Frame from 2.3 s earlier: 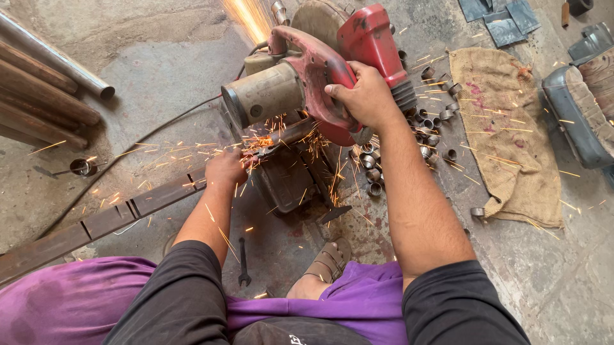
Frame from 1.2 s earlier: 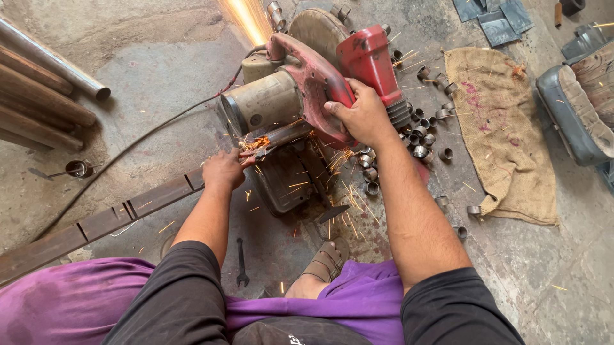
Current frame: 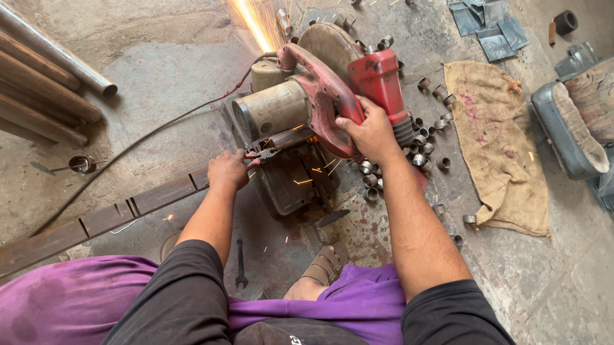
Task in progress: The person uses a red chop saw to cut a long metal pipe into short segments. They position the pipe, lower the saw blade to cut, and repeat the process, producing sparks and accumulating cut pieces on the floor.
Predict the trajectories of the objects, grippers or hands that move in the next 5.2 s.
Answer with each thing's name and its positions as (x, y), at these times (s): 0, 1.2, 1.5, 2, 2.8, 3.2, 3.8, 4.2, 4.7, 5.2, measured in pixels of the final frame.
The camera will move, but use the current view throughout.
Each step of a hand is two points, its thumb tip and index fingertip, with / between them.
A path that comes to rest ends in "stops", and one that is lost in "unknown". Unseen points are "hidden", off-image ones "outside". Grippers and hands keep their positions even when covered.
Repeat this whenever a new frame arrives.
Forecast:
short metal pipe: (291, 138) (300, 123) (303, 118) (258, 100) (294, 100) (296, 114) (302, 120) stops
red-handled pliers: (257, 157) (260, 141) (266, 137) (219, 132) (261, 117) (255, 135) (262, 139) stops
left hand: (258, 163)/(241, 156) (254, 153)/(243, 138) (268, 143)/(250, 135) (213, 146)/(201, 127) (265, 123)/(247, 118) (248, 144)/(238, 132) (262, 145)/(250, 136) (250, 152)/(254, 147) (245, 157)/(247, 153) (250, 155)/(248, 152)

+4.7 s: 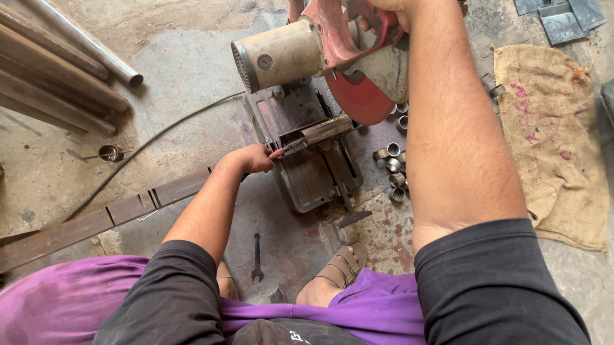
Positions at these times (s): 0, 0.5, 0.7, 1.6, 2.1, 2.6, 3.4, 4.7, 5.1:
red chop saw: hidden hidden hidden hidden (341, 52) (342, 59) (341, 63) (342, 66) (342, 70)
left hand: (266, 168)/(269, 164) (271, 166)/(270, 162) (273, 163)/(272, 160) (289, 156)/(276, 148) stops

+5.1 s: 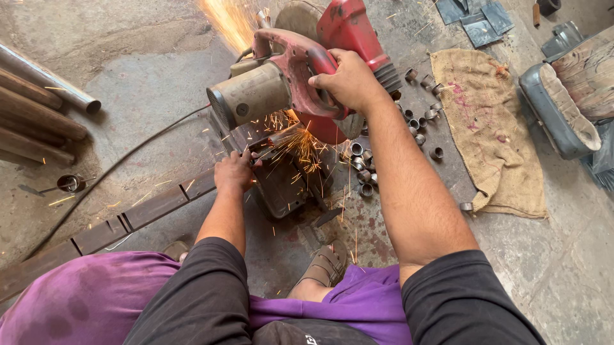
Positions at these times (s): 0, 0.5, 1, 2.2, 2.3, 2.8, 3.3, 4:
red chop saw: (302, 79) (302, 81) (302, 85) (301, 90) (302, 92) (302, 94) (299, 96) (297, 73)
left hand: (261, 162)/(247, 157) (259, 163)/(248, 155) (244, 168)/(246, 150) (248, 168)/(246, 156) (245, 167)/(245, 151) (247, 165)/(244, 155) (260, 162)/(247, 155) (258, 160)/(245, 155)
right hand: (313, 84)/(316, 71) (314, 87)/(319, 79) (314, 94)/(317, 79) (316, 109)/(319, 88) (316, 110)/(319, 90) (318, 115)/(321, 94) (318, 117)/(321, 95) (318, 80)/(322, 67)

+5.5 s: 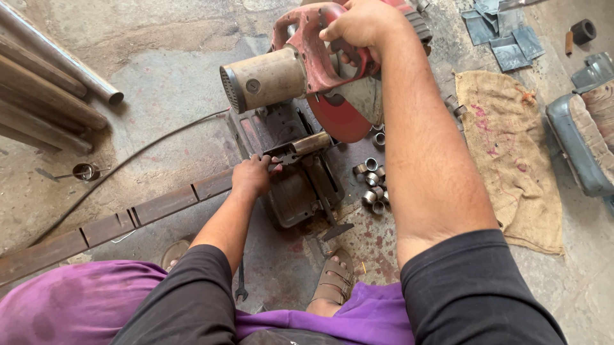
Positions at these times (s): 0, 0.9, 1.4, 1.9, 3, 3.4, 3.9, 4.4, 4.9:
red chop saw: (319, 69) (315, 78) (316, 86) (318, 90) (317, 90) (318, 93) (317, 94) stops
left hand: (280, 169)/(267, 161) (280, 167)/(268, 160) (279, 168)/(267, 159) (279, 168)/(266, 160) (279, 166)/(267, 159) (273, 169)/(266, 160) (274, 168)/(266, 159) (262, 168)/(266, 157) (261, 170)/(264, 162)
right hand: (326, 37)/(328, 31) (328, 66)/(330, 57) (327, 82)/(329, 70) (326, 85)/(332, 76) (324, 87)/(331, 79) (327, 92)/(335, 84) (328, 96)/(336, 88) (328, 101)/(336, 93) (328, 107)/(335, 98)

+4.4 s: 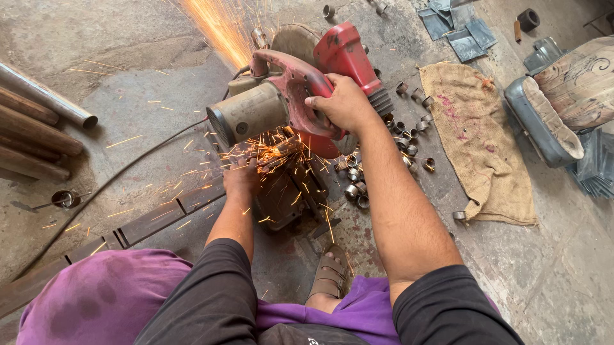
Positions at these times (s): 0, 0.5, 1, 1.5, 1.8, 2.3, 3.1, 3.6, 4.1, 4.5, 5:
red chop saw: (296, 100) (297, 102) (296, 104) (296, 106) (296, 107) (296, 109) (297, 112) (298, 113) (287, 75) (276, 59) (275, 63)
left hand: (251, 173)/(253, 162) (250, 175)/(252, 167) (250, 176)/(252, 167) (251, 172)/(250, 164) (253, 175)/(253, 165) (252, 178)/(251, 167) (255, 175)/(252, 166) (267, 169)/(252, 167) (263, 165)/(248, 163) (264, 163)/(251, 162) (268, 158)/(254, 155)
right hand: (307, 103)/(313, 95) (307, 109)/(313, 99) (307, 113)/(312, 98) (309, 119)/(314, 101) (309, 122)/(314, 103) (309, 126)/(315, 104) (312, 132)/(318, 111) (314, 137)/(320, 115) (293, 61)/(297, 59) (269, 21)/(276, 21) (272, 29)/(279, 27)

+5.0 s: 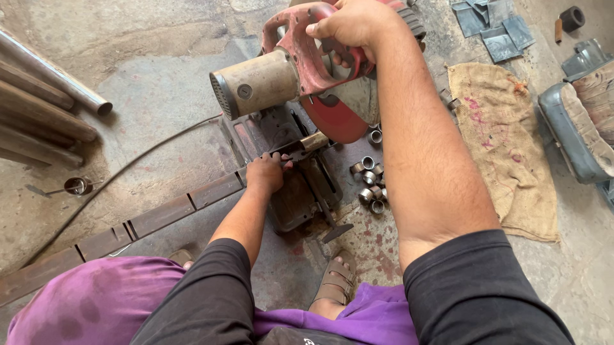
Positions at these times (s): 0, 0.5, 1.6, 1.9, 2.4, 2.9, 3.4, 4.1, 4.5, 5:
red chop saw: (312, 70) (312, 75) (318, 90) (318, 92) (318, 93) (318, 95) (318, 97) (319, 101) (318, 103) (319, 109)
left hand: (290, 165)/(275, 160) (290, 165)/(275, 160) (290, 166)/(274, 161) (289, 166)/(274, 162) (290, 166)/(274, 162) (286, 167)/(273, 161) (281, 169)/(273, 156) stops
right hand: (313, 33)/(320, 30) (315, 51)/(325, 46) (324, 85)/(329, 80) (324, 85)/(329, 82) (324, 87)/(331, 85) (325, 91)/(332, 89) (326, 96)/(336, 92) (328, 105)/(337, 100) (329, 110)/(338, 100) (330, 121)/(338, 106)

